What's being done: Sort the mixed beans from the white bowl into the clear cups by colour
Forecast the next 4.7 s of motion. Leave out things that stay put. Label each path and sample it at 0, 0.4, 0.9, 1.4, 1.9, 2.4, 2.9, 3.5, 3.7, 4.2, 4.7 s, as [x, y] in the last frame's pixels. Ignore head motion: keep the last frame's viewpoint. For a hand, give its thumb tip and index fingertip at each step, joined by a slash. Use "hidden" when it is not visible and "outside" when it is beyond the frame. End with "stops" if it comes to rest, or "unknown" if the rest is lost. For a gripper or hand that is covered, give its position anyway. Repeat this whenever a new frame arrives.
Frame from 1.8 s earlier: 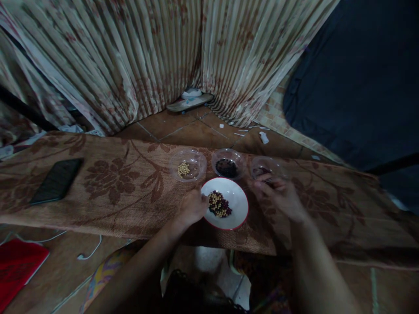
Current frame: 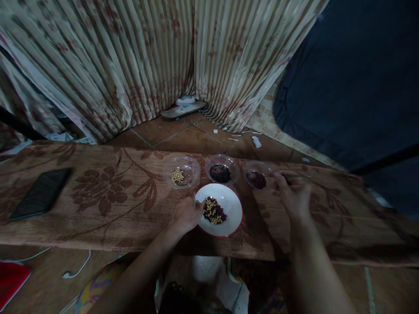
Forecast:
metal tweezers: [280, 177] [237, 198] [235, 198] [256, 185] [271, 180] [237, 199] [236, 199] [283, 178] [280, 179] [234, 191] [228, 196]
right hand: [276, 174]/[274, 181] [234, 198]/[234, 203] [229, 200]/[230, 203] [250, 187]/[250, 192] [263, 180]/[264, 185] [231, 202]/[231, 206] [230, 203]/[231, 206] [278, 177]/[277, 181] [277, 175]/[276, 180] [228, 194]/[227, 197] [222, 198]/[222, 201]

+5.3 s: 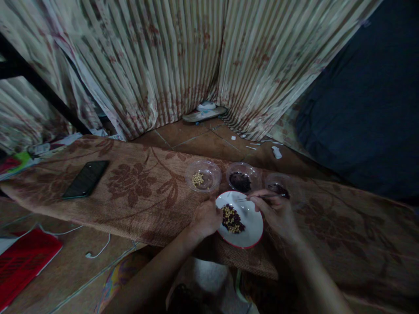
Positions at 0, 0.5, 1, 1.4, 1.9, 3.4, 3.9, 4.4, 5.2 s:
metal tweezers: [257, 197] [256, 177] [259, 198] [273, 224] [262, 211] [257, 204] [256, 205] [240, 171] [256, 211]
left hand: [217, 209]/[218, 206] [219, 210]/[219, 206] [221, 207]/[220, 202] [218, 236]/[214, 231] [230, 238]/[223, 230] [229, 234]/[224, 228] [229, 234]/[224, 227] [230, 236]/[227, 225] [229, 235]/[224, 227]
right hand: [253, 198]/[251, 201] [246, 177]/[244, 179] [255, 198]/[250, 197] [270, 227]/[262, 225] [254, 213]/[250, 213] [252, 207]/[247, 208] [251, 207]/[248, 208] [232, 172]/[230, 174] [253, 211]/[247, 209]

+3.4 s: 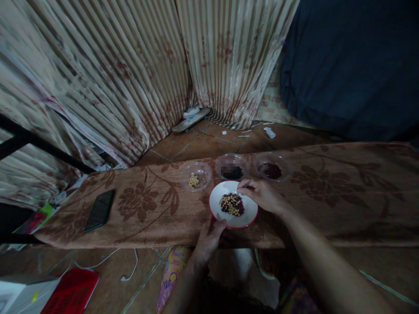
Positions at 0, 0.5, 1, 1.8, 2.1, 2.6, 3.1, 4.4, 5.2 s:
metal tweezers: [244, 187] [244, 187] [218, 163] [245, 193] [243, 193] [242, 193] [212, 170] [239, 194] [240, 195]
right hand: [239, 190]/[237, 193] [239, 190]/[238, 192] [211, 166]/[211, 168] [241, 194]/[238, 194] [240, 194]/[238, 195] [238, 195]/[237, 196] [209, 170]/[208, 173] [234, 194]/[232, 197] [235, 196]/[234, 197]

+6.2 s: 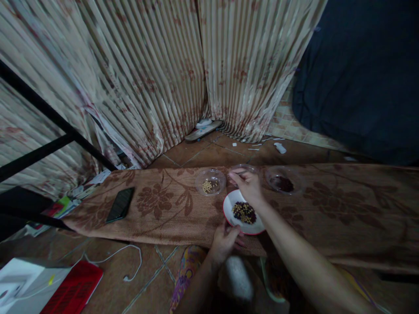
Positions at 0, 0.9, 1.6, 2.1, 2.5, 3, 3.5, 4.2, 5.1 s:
metal tweezers: [235, 174] [250, 199] [248, 200] [248, 202] [249, 200] [305, 179] [277, 191] [259, 201] [265, 195]
right hand: [230, 173]/[228, 175] [245, 200]/[243, 202] [243, 202]/[242, 204] [245, 202]/[241, 204] [245, 202]/[244, 205] [294, 178]/[294, 179] [270, 192]/[269, 192] [253, 202]/[252, 203] [260, 195]/[258, 197]

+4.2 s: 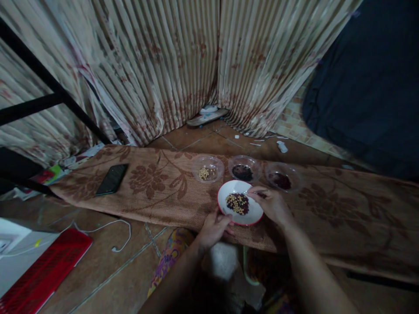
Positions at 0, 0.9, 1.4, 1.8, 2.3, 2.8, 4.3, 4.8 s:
metal tweezers: [255, 194] [263, 189] [308, 180] [258, 191] [253, 194] [275, 184] [257, 194] [256, 194]
right hand: [249, 194]/[247, 196] [258, 189]/[255, 190] [294, 177]/[294, 179] [252, 192]/[250, 193] [249, 194]/[246, 196] [268, 183]/[266, 185] [252, 196]/[249, 197] [252, 196]/[249, 197]

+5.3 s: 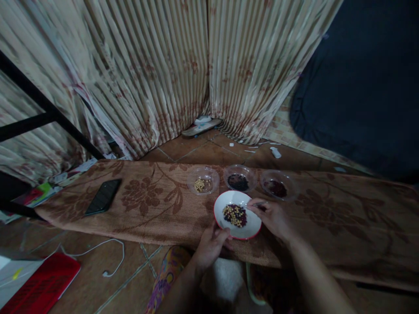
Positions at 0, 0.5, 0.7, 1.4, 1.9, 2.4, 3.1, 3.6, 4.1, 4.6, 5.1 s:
metal tweezers: [253, 206] [293, 190] [305, 187] [256, 204] [257, 205] [280, 192] [260, 203] [254, 205] stops
right hand: [250, 207]/[247, 209] [282, 189]/[281, 189] [295, 184]/[294, 185] [253, 206]/[252, 207] [252, 206]/[252, 208] [275, 193]/[274, 194] [255, 205]/[255, 206] [250, 207]/[249, 207] stops

